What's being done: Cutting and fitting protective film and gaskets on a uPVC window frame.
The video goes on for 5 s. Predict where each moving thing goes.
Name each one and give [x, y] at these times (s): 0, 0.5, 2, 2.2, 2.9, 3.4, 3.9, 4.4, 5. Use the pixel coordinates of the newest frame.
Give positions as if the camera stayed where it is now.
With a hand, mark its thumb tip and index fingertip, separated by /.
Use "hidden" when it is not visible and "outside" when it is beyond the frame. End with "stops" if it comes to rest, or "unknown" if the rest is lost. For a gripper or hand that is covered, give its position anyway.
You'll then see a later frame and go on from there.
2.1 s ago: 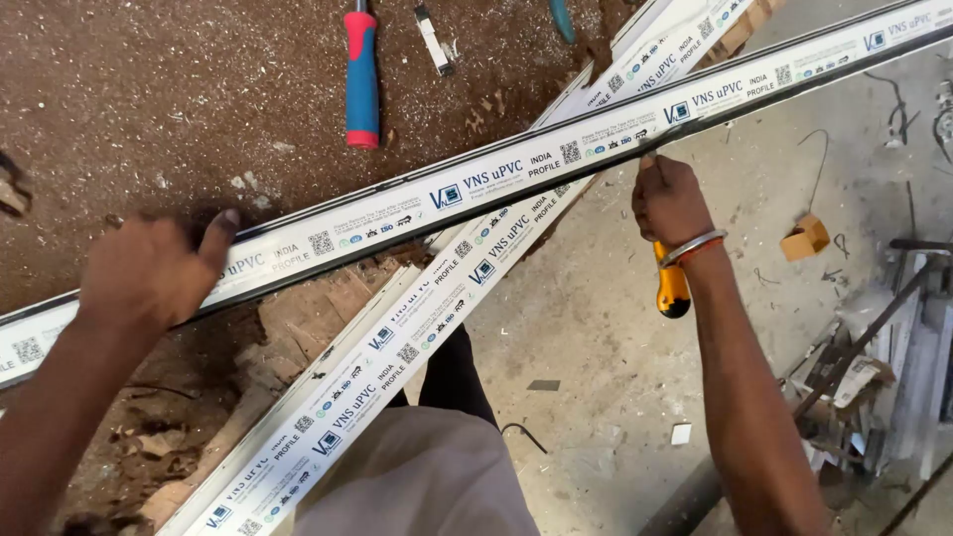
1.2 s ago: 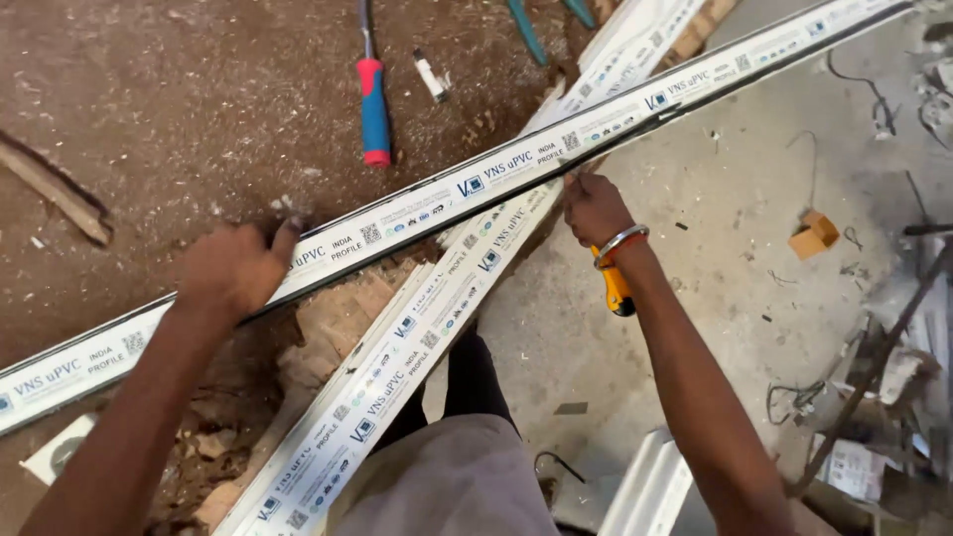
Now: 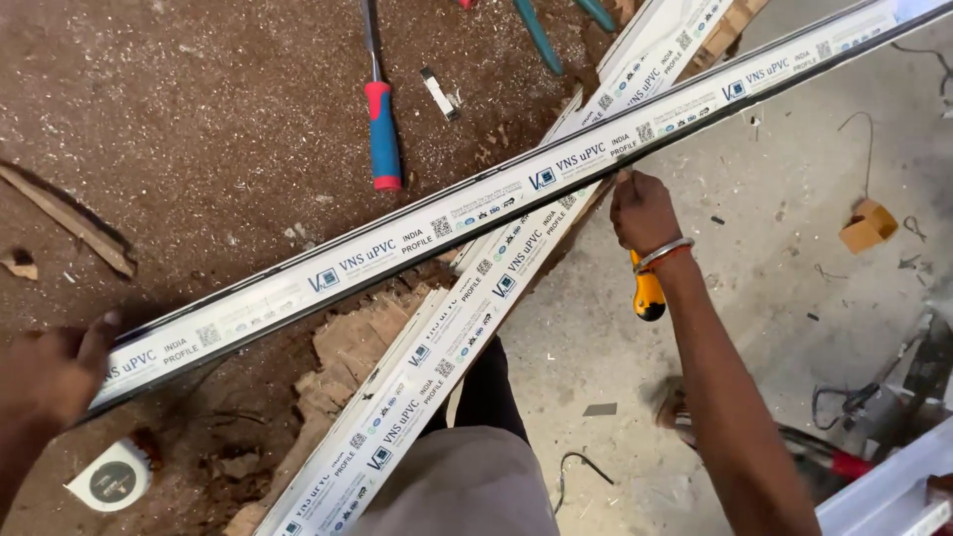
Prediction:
long white uPVC profile strip: [543, 179] [549, 175] [563, 146] [562, 148] [563, 148] [565, 149] [565, 153] [559, 147] [555, 149]
yellow utility knife: [642, 264] [620, 278] [684, 221] [680, 224] [669, 225] [639, 245] [639, 260] [626, 235] [625, 232]
long black rubber gasket strip: [543, 203] [551, 197] [567, 168] [567, 169] [567, 170] [570, 169] [572, 171] [567, 166] [564, 165]
left hand: [109, 321]/[98, 352] [119, 331]/[92, 347] [250, 233]/[216, 271] [247, 236]/[227, 286] [253, 248]/[215, 283] [266, 273]/[244, 279] [258, 308]/[265, 268] [258, 302]/[246, 283] [211, 333]/[196, 315]
right hand: [618, 172]/[619, 203] [586, 186]/[592, 221] [667, 131]/[674, 162] [664, 134]/[671, 163] [635, 140]/[644, 168] [603, 160]/[610, 189] [593, 177]/[607, 211] [601, 183]/[596, 193] [606, 180]/[599, 188]

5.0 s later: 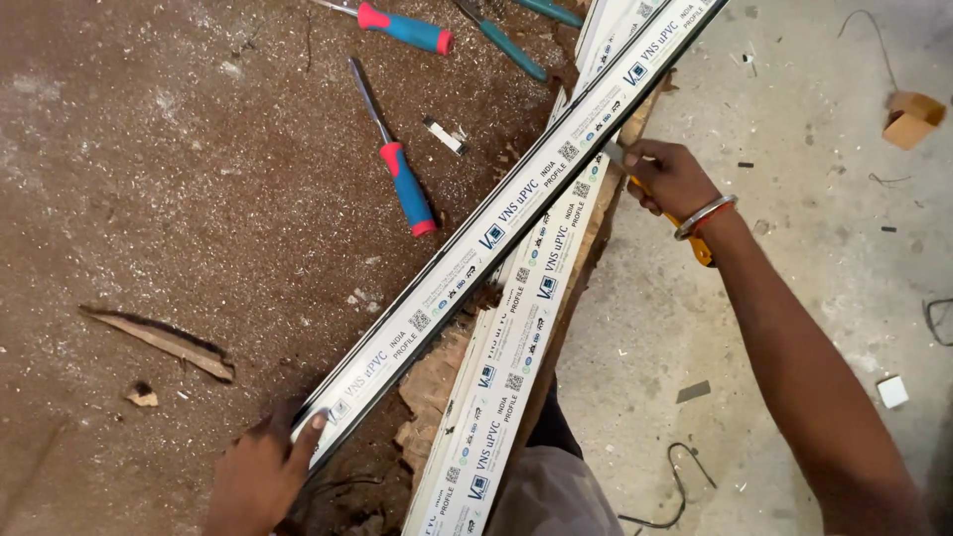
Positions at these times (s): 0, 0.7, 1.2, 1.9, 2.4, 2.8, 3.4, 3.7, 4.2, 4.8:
long white uPVC profile strip: [567, 152] [548, 159] [540, 176] [526, 202] [528, 204] [530, 208] [534, 205] [547, 234] [511, 270] [474, 343]
yellow utility knife: [663, 204] [642, 208] [643, 197] [642, 205] [625, 228] [611, 259] [588, 287] [594, 324] [561, 341] [539, 405]
long black rubber gasket strip: [581, 164] [561, 174] [555, 189] [544, 213] [547, 216] [548, 220] [549, 218] [563, 246] [527, 282] [494, 353]
left hand: [316, 418]/[297, 406] [284, 445]/[279, 414] unknown
right hand: [627, 163]/[622, 173] [608, 166]/[602, 168] [620, 161]/[629, 183] [616, 159]/[629, 188] [597, 192]/[611, 213] [576, 225]/[593, 248] [553, 264]/[572, 286] [559, 294]/[573, 299] [529, 328]/[543, 329] [506, 389]/[531, 396]

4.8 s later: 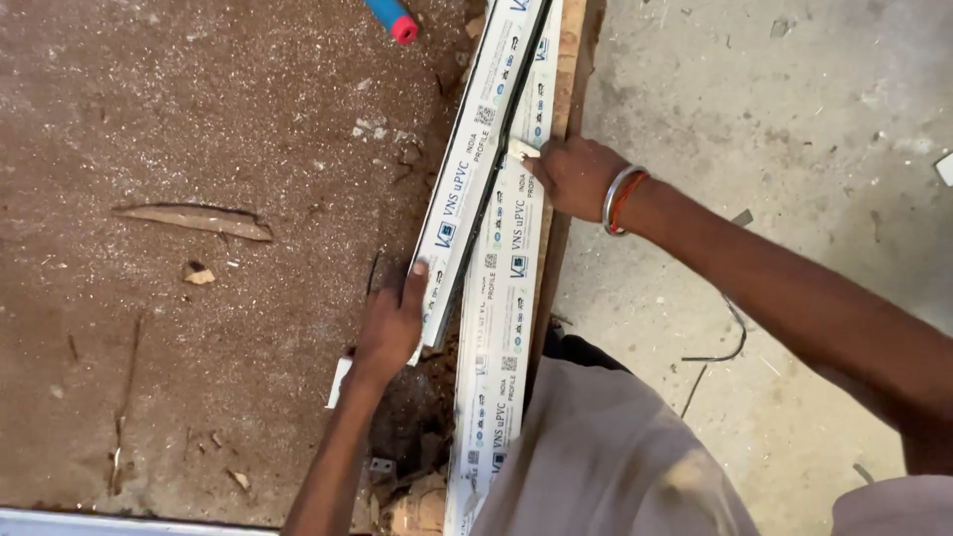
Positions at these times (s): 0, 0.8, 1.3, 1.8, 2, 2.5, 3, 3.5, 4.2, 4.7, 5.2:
long white uPVC profile strip: [485, 116] [485, 143] [484, 150] [482, 149] [484, 142] [494, 147] [467, 138] [494, 39] outside outside outside
yellow utility knife: [569, 176] [550, 264] [538, 301] [524, 348] [523, 359] [523, 364] [600, 342] [487, 232] [766, 189] outside outside
long black rubber gasket strip: [508, 122] [508, 150] [507, 159] [506, 160] [507, 154] [516, 160] [490, 152] [524, 52] [740, 76] [861, 89] hidden
left hand: [420, 266]/[418, 267] [426, 268]/[424, 288] [426, 267]/[430, 289] [430, 269]/[437, 282] [428, 271]/[430, 282] [439, 276]/[435, 284] [401, 247]/[392, 243] [397, 247]/[386, 247] [379, 245]/[380, 252] [385, 252]/[384, 266] [343, 291]/[339, 327]
right hand: [530, 164]/[559, 174] [509, 254]/[534, 259] [496, 303]/[520, 305] [494, 348]/[511, 347] [491, 357]/[511, 356] [493, 371]/[509, 371] [572, 362]/[590, 349] [454, 232]/[482, 221] unknown

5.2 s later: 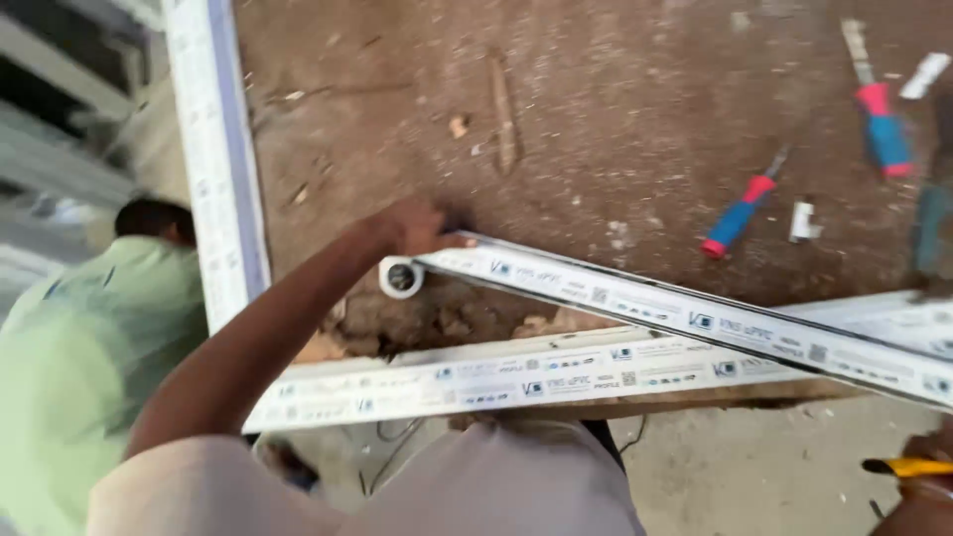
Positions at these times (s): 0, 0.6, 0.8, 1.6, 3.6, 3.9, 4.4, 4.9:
long white uPVC profile strip: [744, 331] [696, 308] [684, 308] [639, 331] [790, 328] [791, 339] [873, 340] [873, 340]
yellow utility knife: [916, 467] [760, 398] [702, 434] [699, 444] [785, 489] [905, 479] outside outside
left hand: [470, 246]/[435, 241] [378, 179]/[366, 178] [385, 190]/[364, 195] [369, 295]/[345, 305] [417, 385]/[429, 349] [752, 373]/[768, 321] [819, 367]/[833, 320] [840, 353]/[837, 313]
right hand: [927, 426]/[899, 424] [795, 356]/[759, 374] [732, 382]/[704, 392] [717, 374]/[699, 402] [826, 428]/[797, 431] [951, 421]/[922, 422] outside outside

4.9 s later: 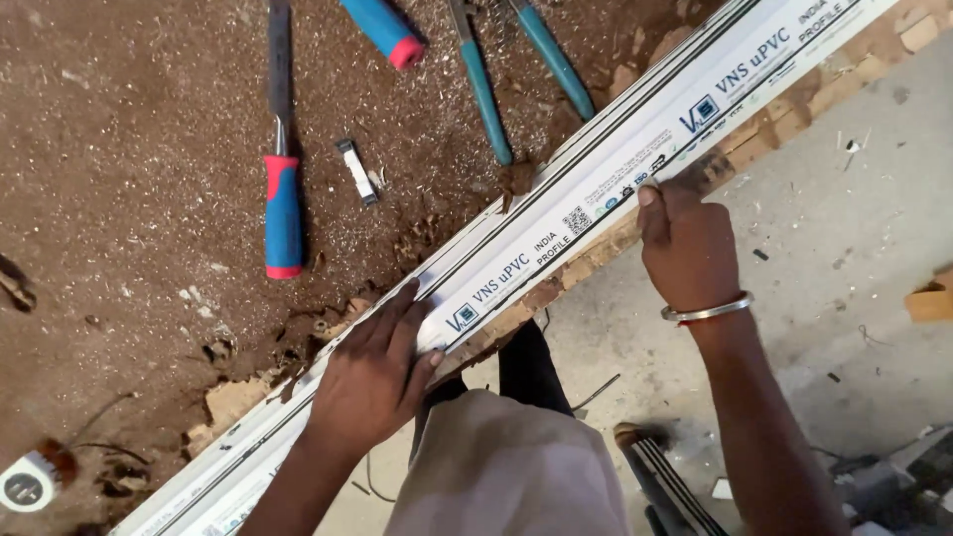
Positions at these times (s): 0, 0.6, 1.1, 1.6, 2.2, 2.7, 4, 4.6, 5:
yellow utility knife: [667, 238] [664, 279] [568, 327] [671, 233] [604, 285] [615, 262] [636, 255] [581, 477] [579, 437]
left hand: [435, 353]/[421, 302] [442, 349]/[424, 299] [435, 348]/[421, 307] [433, 348]/[419, 308] [435, 347]/[422, 307] [430, 346]/[415, 309] [411, 351]/[403, 321] [442, 381]/[438, 328] [459, 378]/[477, 335]
right hand: [644, 191]/[644, 206] [635, 200]/[635, 220] [556, 297]/[557, 299] [658, 198]/[663, 214] [593, 245]/[602, 260] [601, 230]/[611, 252] [617, 242]/[624, 256] [500, 474]/[491, 459] [782, 259]/[772, 221]

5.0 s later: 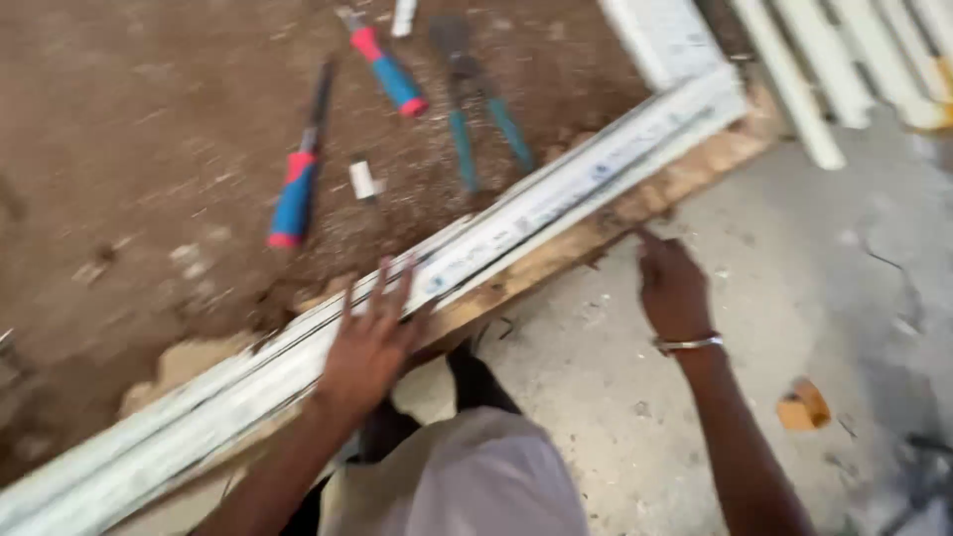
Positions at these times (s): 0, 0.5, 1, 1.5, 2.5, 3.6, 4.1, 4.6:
long white uPVC profile strip: [432, 286] [432, 286] [432, 286] [71, 535] outside outside outside outside
yellow utility knife: [497, 410] [498, 346] [322, 488] [279, 523] outside [333, 511] [372, 443] outside
left hand: [402, 338]/[422, 302] [195, 504]/[186, 456] outside outside outside outside outside outside
right hand: [637, 261]/[629, 235] [493, 295]/[478, 314] [283, 464]/[290, 472] [243, 471]/[262, 490] [210, 470]/[232, 492] [292, 481]/[302, 481] [334, 379]/[340, 402] [114, 511]/[144, 513]

